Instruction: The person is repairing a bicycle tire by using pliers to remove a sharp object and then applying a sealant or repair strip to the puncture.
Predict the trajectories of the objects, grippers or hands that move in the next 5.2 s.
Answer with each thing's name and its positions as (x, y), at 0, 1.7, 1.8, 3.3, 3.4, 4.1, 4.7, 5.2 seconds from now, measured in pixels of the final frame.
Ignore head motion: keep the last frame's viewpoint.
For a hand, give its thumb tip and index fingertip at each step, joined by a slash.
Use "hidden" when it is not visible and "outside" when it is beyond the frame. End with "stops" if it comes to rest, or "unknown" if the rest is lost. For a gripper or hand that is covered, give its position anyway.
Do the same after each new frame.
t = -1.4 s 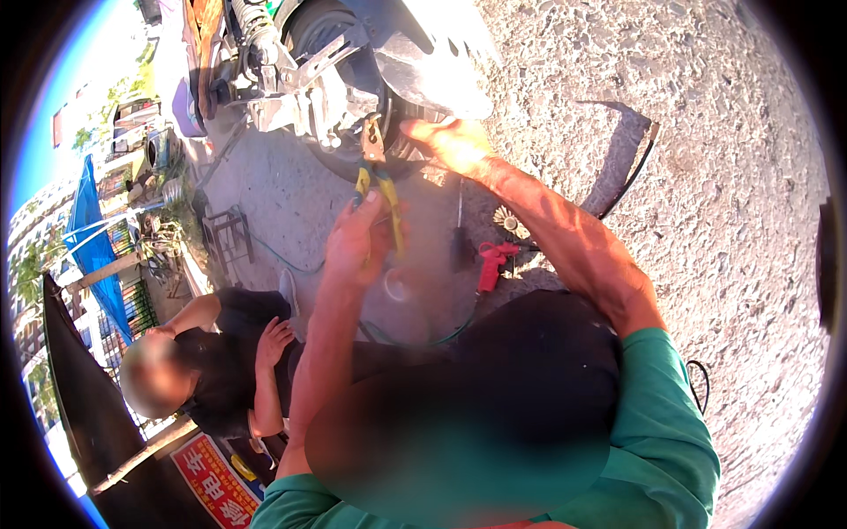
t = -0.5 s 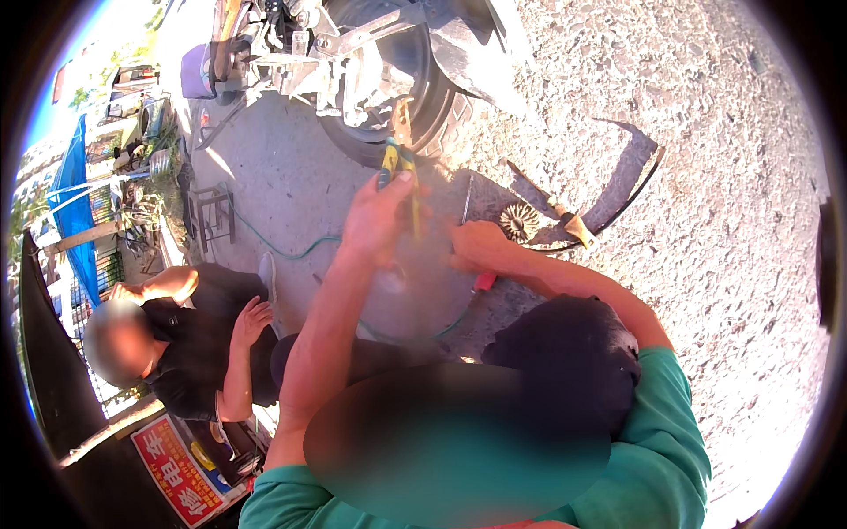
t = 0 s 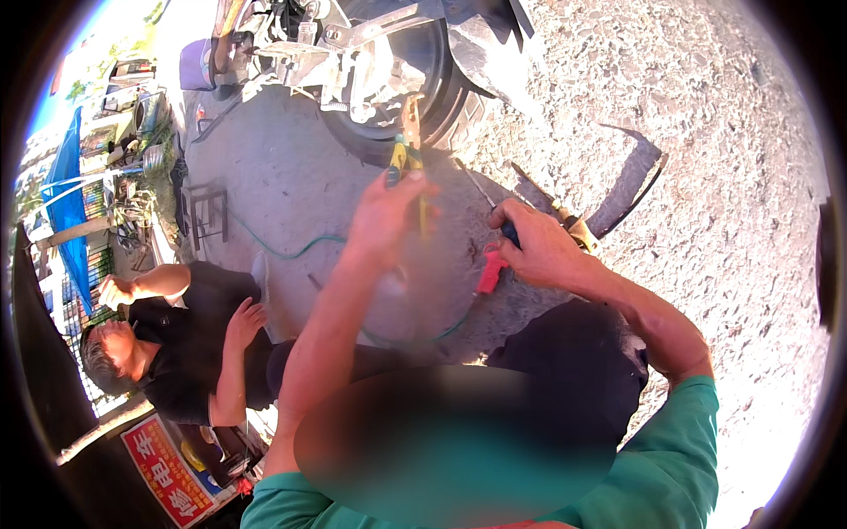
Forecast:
yellow-handled pliers: (409, 148) (408, 145) (404, 145) (407, 139) (406, 138) (409, 141) (419, 145) (426, 141)
dark-handled screwdriver: (496, 209) (479, 114) (476, 115) (488, 124) (489, 124) (508, 187) (515, 182) (520, 180)
left hand: (415, 171)/(421, 173) (426, 157)/(429, 160) (425, 158)/(427, 160) (430, 168)/(433, 171) (429, 169)/(433, 172) (412, 166)/(419, 170) (399, 168)/(410, 170) (390, 165)/(405, 177)
right hand: (497, 242)/(500, 221) (493, 145)/(492, 118) (492, 144)/(491, 117) (499, 161)/(497, 131) (501, 161)/(497, 129) (545, 225)/(535, 182) (471, 185)/(487, 150) (428, 119)/(439, 129)

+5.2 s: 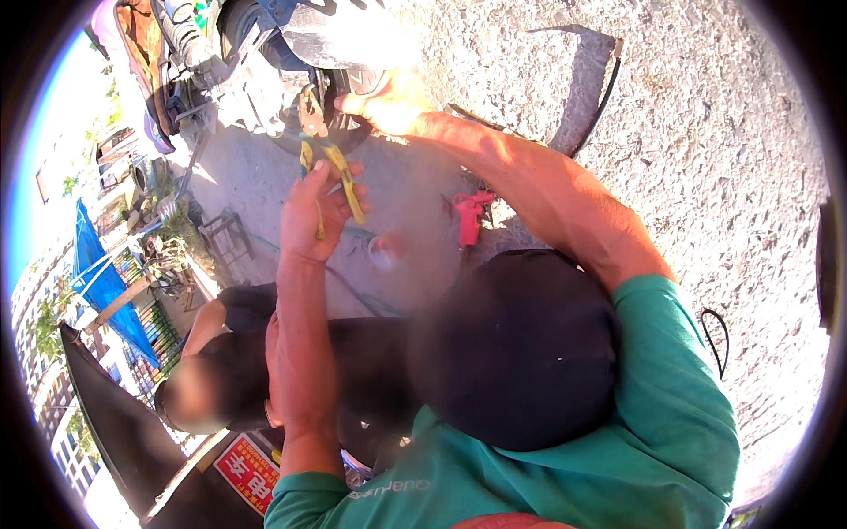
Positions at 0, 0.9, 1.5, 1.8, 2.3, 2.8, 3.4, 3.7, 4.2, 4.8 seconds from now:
yellow-handled pliers: (316, 140) (399, 202) (436, 210) stops
T-handle tire repair tool: (536, 146) (536, 146) (536, 146) (536, 146) (536, 146) (536, 146) (536, 146) (516, 127) (466, 151) (322, 177)
scooter wheel with black tire: (288, 73) (295, 56) stops
left hand: (317, 165)/(337, 168) (423, 217)/(425, 221) (322, 97)/(312, 93) (325, 88)/(314, 93) (324, 64)/(331, 90) (346, 131)/(358, 138) (485, 221)/(477, 225) (475, 204)/(476, 213) (479, 200)/(457, 154) (342, 210)/(322, 180)
right hand: (337, 107)/(360, 107) (362, 92)/(366, 70) (347, 103)/(348, 92) (344, 107)/(356, 87) (343, 100)/(353, 73) (353, 109)/(361, 77) (356, 91)/(400, 63) (504, 152)/(498, 111) (461, 152)/(468, 150) (365, 97)/(390, 77)

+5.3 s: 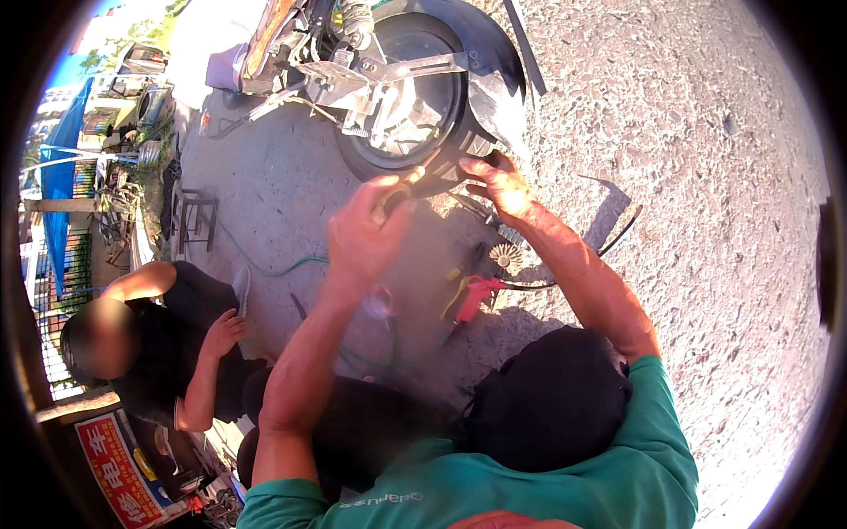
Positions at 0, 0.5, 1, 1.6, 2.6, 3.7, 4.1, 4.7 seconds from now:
T-handle tire repair tool: (412, 179) (376, 142) (366, 139) (360, 155) (363, 214) hidden hidden (462, 329)
left hand: (398, 199)/(387, 180) (346, 119)/(354, 131) (339, 110)/(344, 128) (334, 119)/(336, 139) (343, 178)/(349, 198) (460, 306)/(452, 300) (393, 212)/(392, 208) (356, 249)/(354, 252)
right hand: (462, 161)/(468, 158) (462, 166)/(469, 162) (463, 167)/(477, 163) (456, 172)/(464, 162) (485, 152)/(489, 143) (465, 264)/(479, 264) (470, 257)/(486, 244) (540, 229)/(551, 219)

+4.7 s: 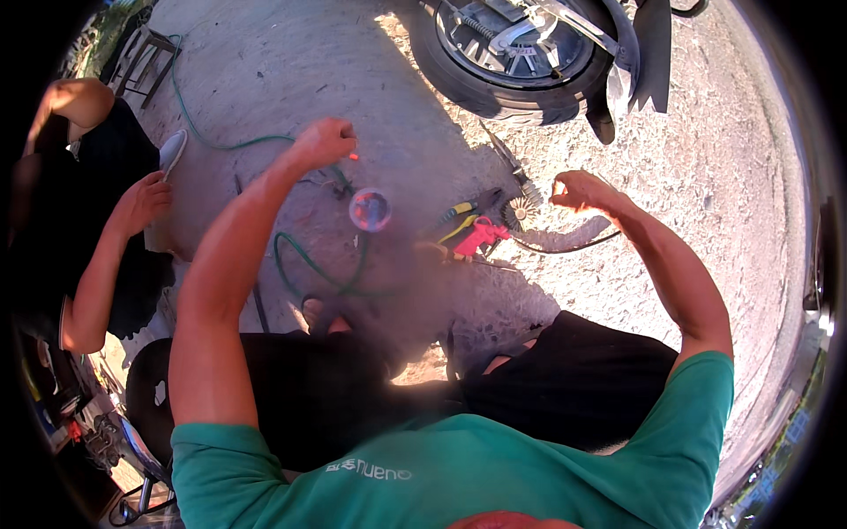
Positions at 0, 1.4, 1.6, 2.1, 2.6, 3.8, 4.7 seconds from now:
left hand: (353, 143)/(345, 146) (454, 218)/(450, 207) (454, 220)/(453, 205) (452, 222)/(456, 205) (466, 195)/(467, 188) (477, 136)/(473, 129) (464, 134)/(464, 125)
right hand: (550, 200)/(557, 195) (539, 177)/(543, 176) (528, 181)/(530, 176) (526, 116)/(519, 131) (481, 128)/(480, 148) (508, 120)/(510, 108) (514, 153)/(511, 113)

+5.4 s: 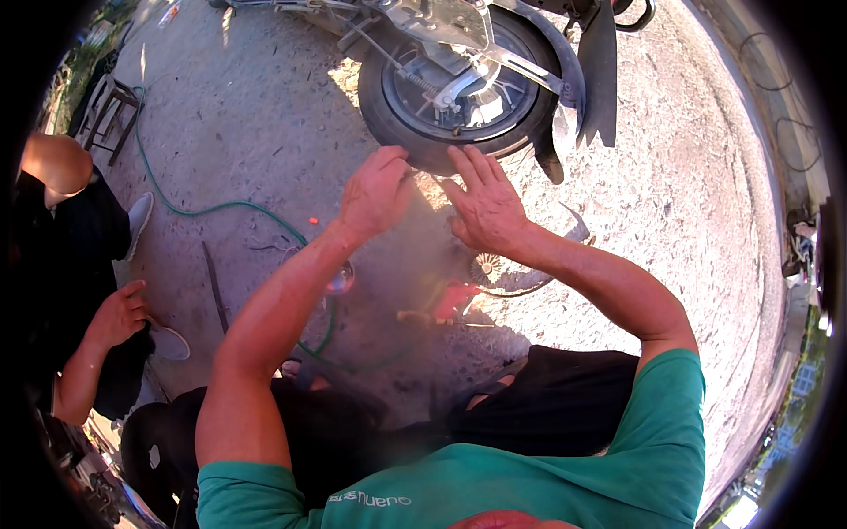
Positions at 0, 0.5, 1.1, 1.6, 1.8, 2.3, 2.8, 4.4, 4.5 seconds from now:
left hand: (408, 178)/(406, 171) (402, 173)/(400, 165) (430, 152)/(425, 145) (433, 145)/(430, 148) (431, 145)/(426, 143) (433, 136)/(430, 138) (439, 147)/(431, 133) (440, 139)/(433, 133) (440, 138)/(434, 134)
right hand: (459, 214)/(456, 183) (453, 198)/(450, 173) (456, 134)/(448, 123) stops

